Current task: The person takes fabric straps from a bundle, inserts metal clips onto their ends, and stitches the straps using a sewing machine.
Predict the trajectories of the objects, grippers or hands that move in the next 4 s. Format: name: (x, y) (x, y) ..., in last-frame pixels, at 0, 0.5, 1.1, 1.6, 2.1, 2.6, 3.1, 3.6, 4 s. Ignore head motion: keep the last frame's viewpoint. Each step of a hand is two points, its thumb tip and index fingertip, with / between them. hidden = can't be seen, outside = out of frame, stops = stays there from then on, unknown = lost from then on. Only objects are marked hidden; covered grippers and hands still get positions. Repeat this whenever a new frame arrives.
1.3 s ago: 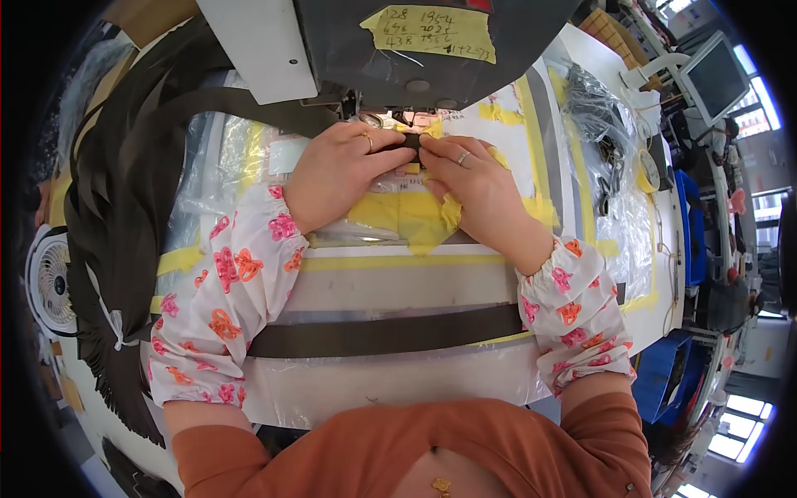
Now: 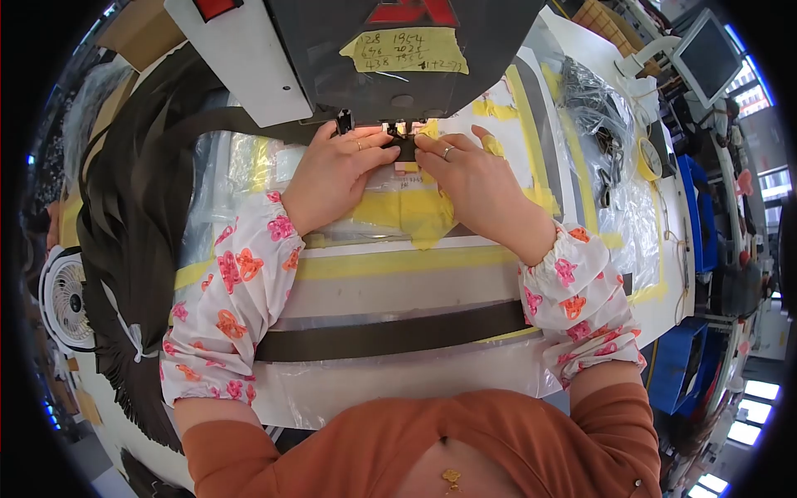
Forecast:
dark olive strap with metal clip: (234, 120) (216, 117) (200, 134) (194, 143) (200, 129) (203, 114) (233, 116) (241, 157) (217, 82)
left hand: (370, 166)/(389, 154) (364, 145)/(389, 136) (375, 171)/(381, 159) (377, 184)/(386, 173) (376, 178)/(387, 168) (381, 149)/(392, 139) (277, 118)/(271, 104) (226, 143)/(223, 140) (211, 87)/(202, 90)
right hand: (444, 177)/(429, 161) (451, 165)/(421, 141) (441, 185)/(414, 156) (440, 187)/(419, 168) (441, 182)/(420, 163) (442, 165)/(419, 147) (432, 167)/(418, 142) (375, 197)/(370, 183) (296, 146)/(287, 128)

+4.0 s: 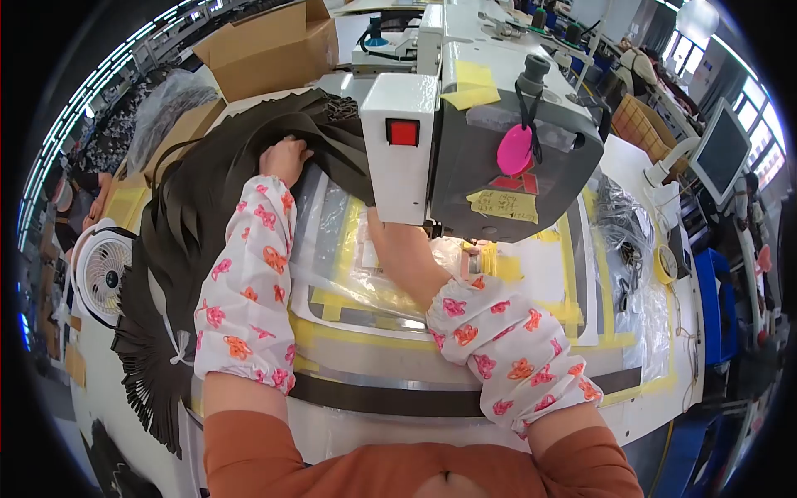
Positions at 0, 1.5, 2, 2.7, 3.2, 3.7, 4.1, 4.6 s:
dark olive strap with metal clip: (326, 157) (325, 205) stops
dark olive fabric strap: (380, 401) (318, 328) (356, 315) (366, 317) (363, 308) (368, 292) (359, 277) (348, 278)
left hand: (310, 154)/(300, 153) (248, 299)/(230, 313) (319, 203)/(328, 178) (320, 189)/(307, 171) (477, 337)/(479, 317) (493, 304)/(478, 299) stops
right hand: (385, 235)/(381, 218) (466, 385)/(477, 382) (442, 358)/(450, 352) (444, 355)/(452, 351) (459, 340)/(450, 333) (551, 299)/(543, 302) (619, 251)/(621, 243) (623, 245)/(627, 249)

